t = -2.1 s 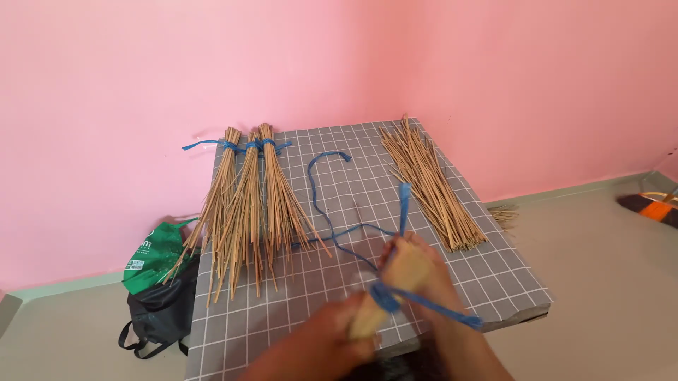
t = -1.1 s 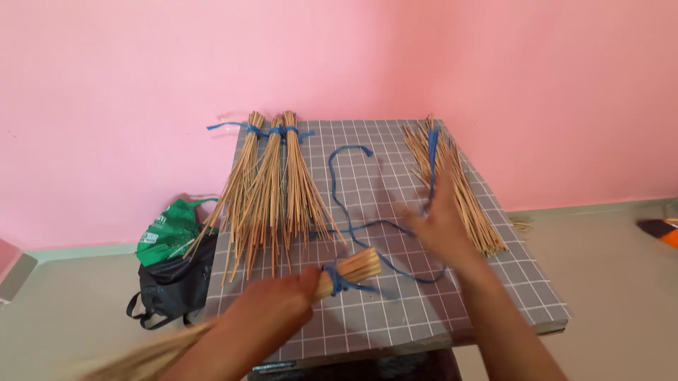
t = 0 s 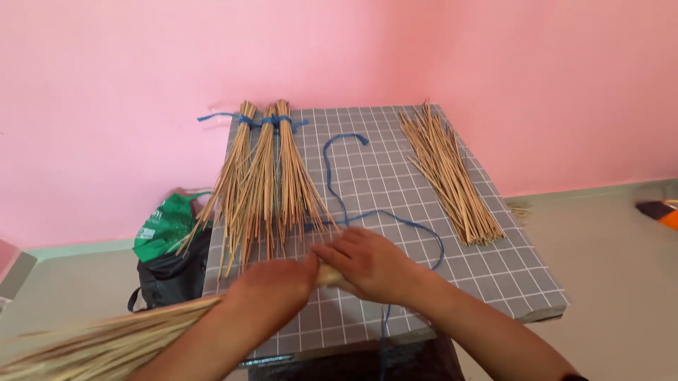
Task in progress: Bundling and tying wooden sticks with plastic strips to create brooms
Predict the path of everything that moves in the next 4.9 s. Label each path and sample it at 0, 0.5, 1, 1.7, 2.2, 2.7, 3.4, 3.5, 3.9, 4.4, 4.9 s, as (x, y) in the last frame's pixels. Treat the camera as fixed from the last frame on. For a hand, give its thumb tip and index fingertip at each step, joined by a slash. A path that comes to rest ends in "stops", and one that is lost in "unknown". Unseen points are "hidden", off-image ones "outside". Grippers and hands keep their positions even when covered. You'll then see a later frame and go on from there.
bundle of wooden sticks: (191, 319) (177, 307) (203, 282) (457, 140) (438, 159) (423, 173) (441, 168) stops
blue plastic strip: (387, 309) (393, 268) (403, 182) (403, 182) (403, 182) (403, 182) (376, 189) (377, 191) (390, 196) (403, 198) (357, 189)
blue plastic strip: (347, 220) (347, 220) (347, 220) (347, 220) (347, 220) (347, 220) (347, 220) (347, 220) (369, 190) (361, 146) (355, 149)
left hand: (299, 283)/(297, 269) (270, 276)/(268, 265) (337, 267)/(336, 257) (414, 272)/(392, 237) (371, 251)/(373, 241) (369, 251)/(370, 246) (369, 256)/(377, 243) (371, 255)/(376, 243) (374, 243)/(381, 230) (382, 148)/(388, 141) (348, 153)/(346, 154)
right hand: (335, 280)/(327, 250) (360, 201)/(366, 172) (356, 281)/(341, 230) (480, 209)/(491, 186) (426, 204)/(450, 178) (439, 178)/(464, 162) (396, 242)/(379, 222) (388, 246)/(378, 235) (393, 207)/(393, 208) (420, 186)/(409, 173) (393, 207)/(386, 197)

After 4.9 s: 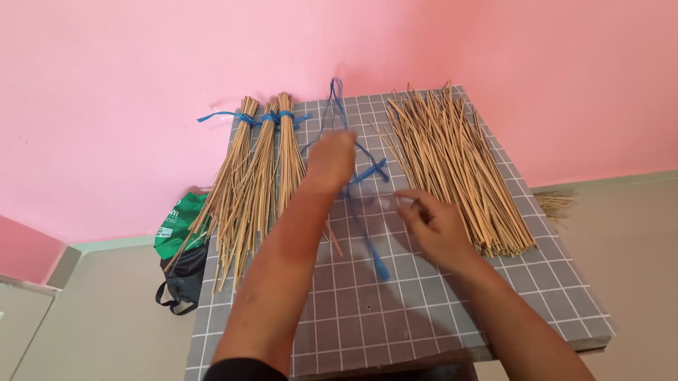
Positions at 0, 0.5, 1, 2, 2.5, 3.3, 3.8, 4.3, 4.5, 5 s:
bundle of wooden sticks: (290, 167) (292, 177) (294, 175) (273, 218) (320, 273) (373, 254) (370, 256) (375, 261) stops
blue plastic strip: (352, 201) (360, 141) stops
blue plastic strip: (355, 148) (326, 192) stops
blue plastic strip: (286, 114) (287, 111) (292, 108) (397, 209) (396, 229) (373, 196) (364, 203) stops
left hand: (351, 151)/(350, 151) (294, 143)/(286, 142) (300, 153)/(288, 152) (277, 208)/(296, 193) (361, 297)/(339, 223) (385, 228)/(389, 221) (384, 228)/(391, 219) (393, 233)/(398, 219) stops
right hand: (400, 216)/(392, 203) (388, 238)/(382, 220) (366, 273)/(359, 251) (395, 213)/(429, 169) (402, 211)/(402, 202) (394, 225)/(394, 206) (396, 223)/(390, 215) stops

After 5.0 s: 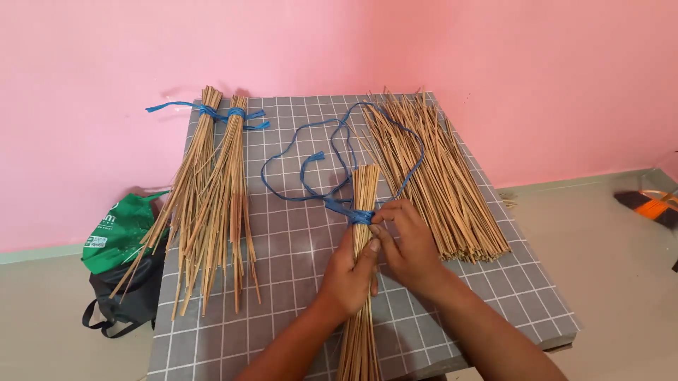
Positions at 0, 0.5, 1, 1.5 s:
bundle of wooden sticks: (361, 275) (351, 272) (345, 276) (344, 281)
left hand: (375, 246)/(376, 227) (354, 231)/(363, 241) (354, 235)/(361, 233) (354, 243)/(359, 235)
right hand: (376, 231)/(375, 222) (388, 214)/(386, 216) (372, 232)/(378, 202) (370, 237)/(345, 216)

